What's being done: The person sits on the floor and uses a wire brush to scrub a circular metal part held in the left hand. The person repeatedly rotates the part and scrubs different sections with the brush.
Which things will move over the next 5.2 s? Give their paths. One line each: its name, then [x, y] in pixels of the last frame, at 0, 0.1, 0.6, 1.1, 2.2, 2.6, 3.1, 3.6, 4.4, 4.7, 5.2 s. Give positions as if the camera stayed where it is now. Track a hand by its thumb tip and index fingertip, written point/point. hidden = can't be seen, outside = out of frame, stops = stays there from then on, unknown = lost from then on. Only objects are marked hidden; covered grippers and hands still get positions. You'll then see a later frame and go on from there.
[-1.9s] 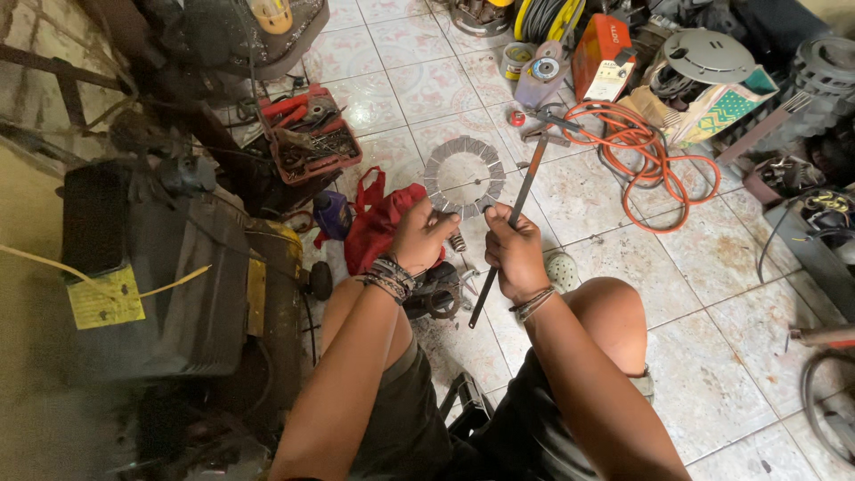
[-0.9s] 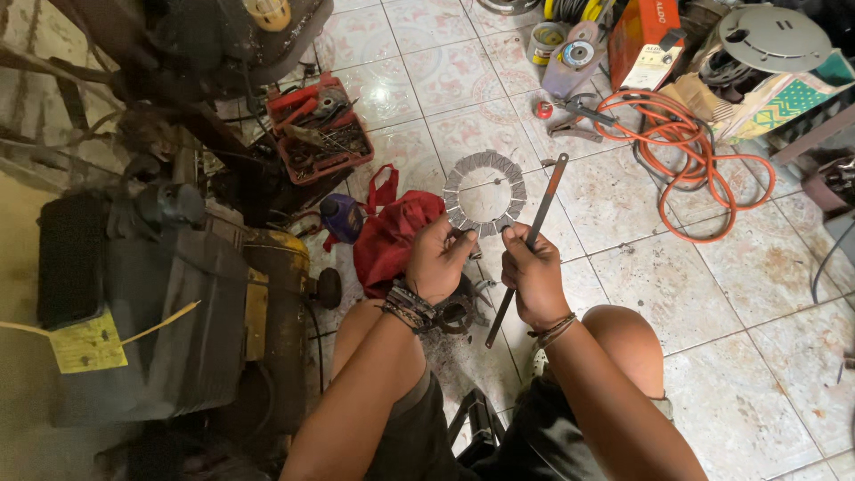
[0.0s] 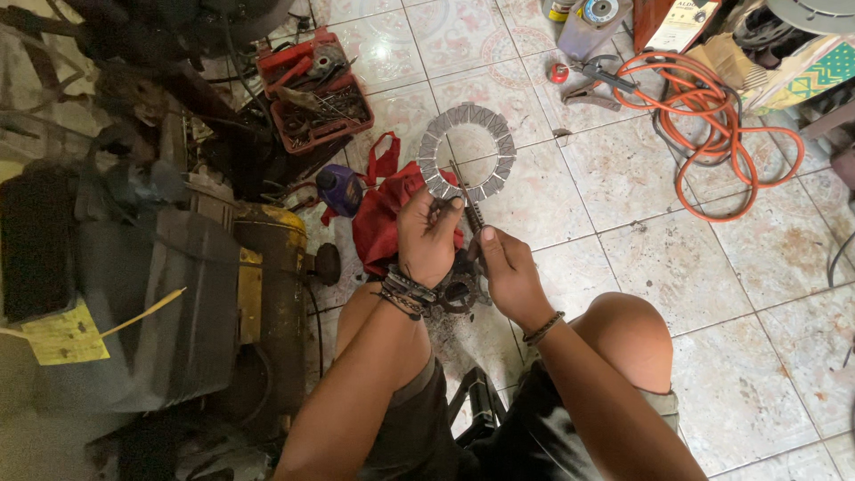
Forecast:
right hand: [490, 222]/[466, 256] [487, 225]/[468, 258] [485, 221]/[472, 255] [478, 225]/[465, 257] [476, 227]/[463, 256] [474, 229]/[463, 254] [475, 223]/[467, 256] [479, 214]/[465, 246] [476, 216]/[465, 247] [473, 221]/[463, 250] [475, 210]/[464, 243]

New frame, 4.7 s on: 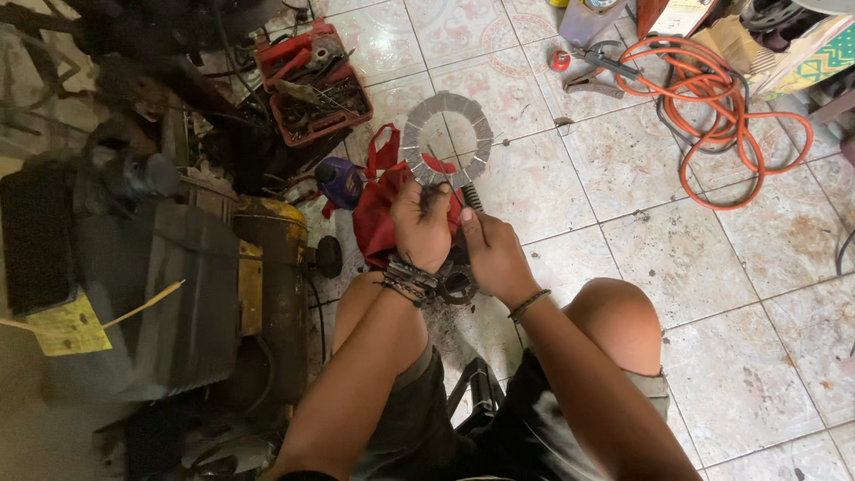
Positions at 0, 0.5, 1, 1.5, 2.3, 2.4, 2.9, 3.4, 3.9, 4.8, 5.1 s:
grey segmented clutch plate ring: [446, 142] [454, 142] [448, 139] [448, 140] [449, 145] [451, 145] [446, 142] [437, 138] [439, 139] [449, 140] [427, 138]

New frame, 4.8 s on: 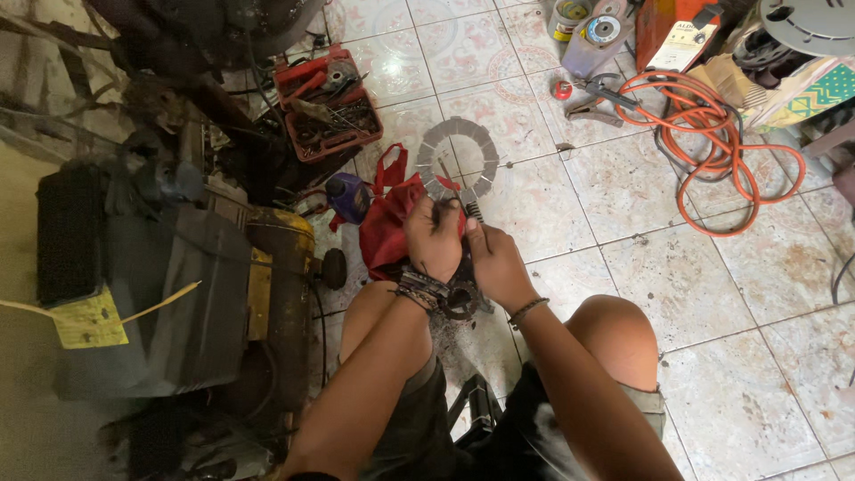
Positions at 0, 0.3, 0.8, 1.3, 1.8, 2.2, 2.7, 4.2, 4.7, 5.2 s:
grey segmented clutch plate ring: [457, 159] [436, 156] [443, 156] [460, 159] [460, 159] [463, 161] [461, 159] [462, 162] [461, 159] [436, 146]
orange and black hacksaw blade: [472, 227] [469, 240] [470, 236] [473, 227] [471, 220] [471, 218] [471, 223] [474, 221] [471, 220] [512, 232]
left hand: [450, 204]/[449, 212] [435, 197]/[436, 206] [441, 196]/[441, 203] [453, 202]/[451, 210] [454, 203]/[453, 209] [455, 205]/[455, 211] [453, 204]/[451, 208] [455, 206]/[456, 216] [453, 205]/[452, 212] [434, 191]/[430, 198]
right hand: [475, 222]/[464, 255] [468, 235]/[463, 267] [472, 230]/[464, 264] [477, 219]/[468, 254] [474, 213]/[466, 246] [472, 208]/[462, 246] [472, 216]/[466, 252] [478, 213]/[467, 249] [474, 210]/[464, 248] [505, 214]/[484, 225]

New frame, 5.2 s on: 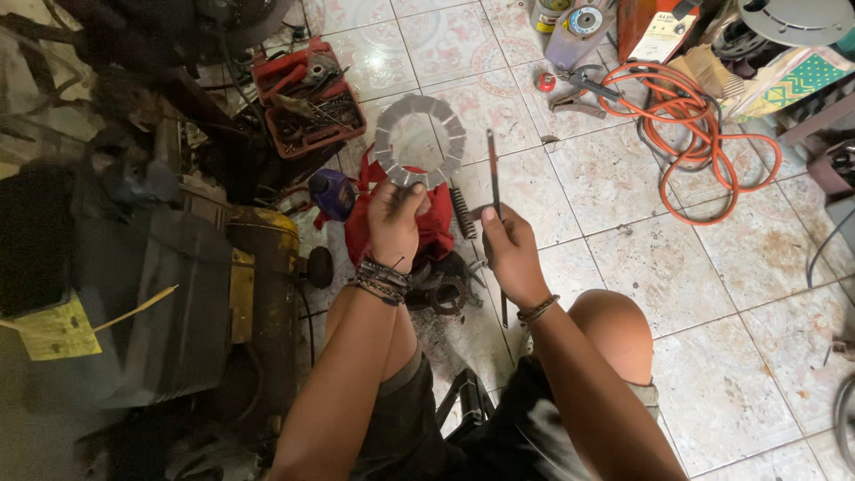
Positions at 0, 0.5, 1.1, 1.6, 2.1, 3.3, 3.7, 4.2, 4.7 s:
grey segmented clutch plate ring: [419, 140] [470, 172] [424, 147] [429, 148] [426, 148] [442, 161] [443, 160] [440, 162] [456, 165]
orange and black hacksaw blade: [498, 227] [513, 210] [477, 239] [475, 246] [473, 247] [473, 240] [470, 234] [473, 240] [474, 224]
left hand: [419, 187]/[415, 193] [450, 199]/[456, 213] [408, 182]/[423, 194] [415, 183]/[430, 203] [412, 184]/[427, 198] [423, 187]/[443, 208] [426, 189]/[440, 208] [422, 185]/[440, 208] [437, 188]/[452, 214]
right hand: [491, 209]/[470, 220] [499, 192]/[478, 196] [480, 262]/[470, 218] [483, 268]/[464, 229] [480, 270]/[460, 230] [489, 265]/[462, 220] [481, 258]/[455, 211] [485, 266]/[462, 222] [484, 250]/[465, 201]

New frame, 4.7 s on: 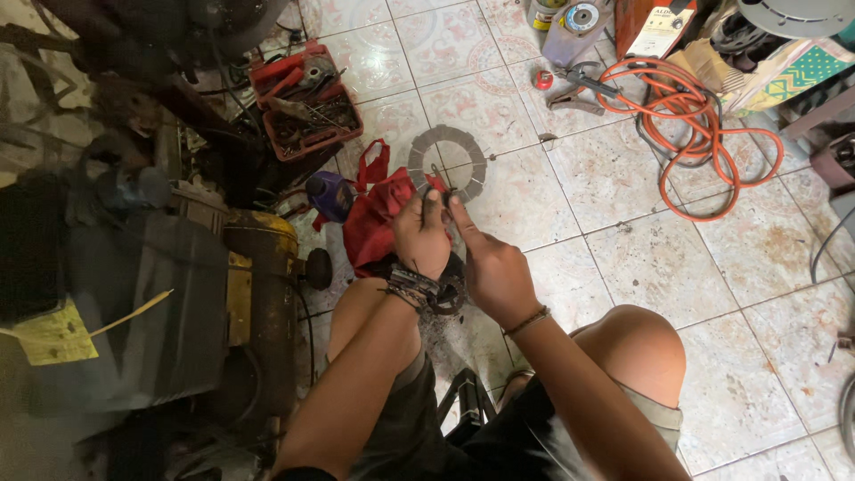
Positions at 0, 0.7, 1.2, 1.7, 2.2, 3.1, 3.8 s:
grey segmented clutch plate ring: [446, 166] [446, 168] [427, 160] [421, 142] [452, 156] [435, 157] [427, 161]
orange and black hacksaw blade: [465, 224] [464, 225] [462, 241] [487, 239] [497, 233] [473, 245] [469, 247]
left hand: [427, 189]/[443, 215] [424, 188]/[441, 216] [414, 186]/[427, 207] [409, 182]/[423, 192] [422, 189]/[434, 210] [421, 184]/[440, 208] [409, 188]/[429, 211]
right hand: [476, 250]/[455, 202] [474, 252]/[451, 203] [473, 264]/[451, 220] [493, 262]/[474, 214] [499, 251]/[484, 205] [488, 263]/[456, 219] [485, 272]/[454, 229]

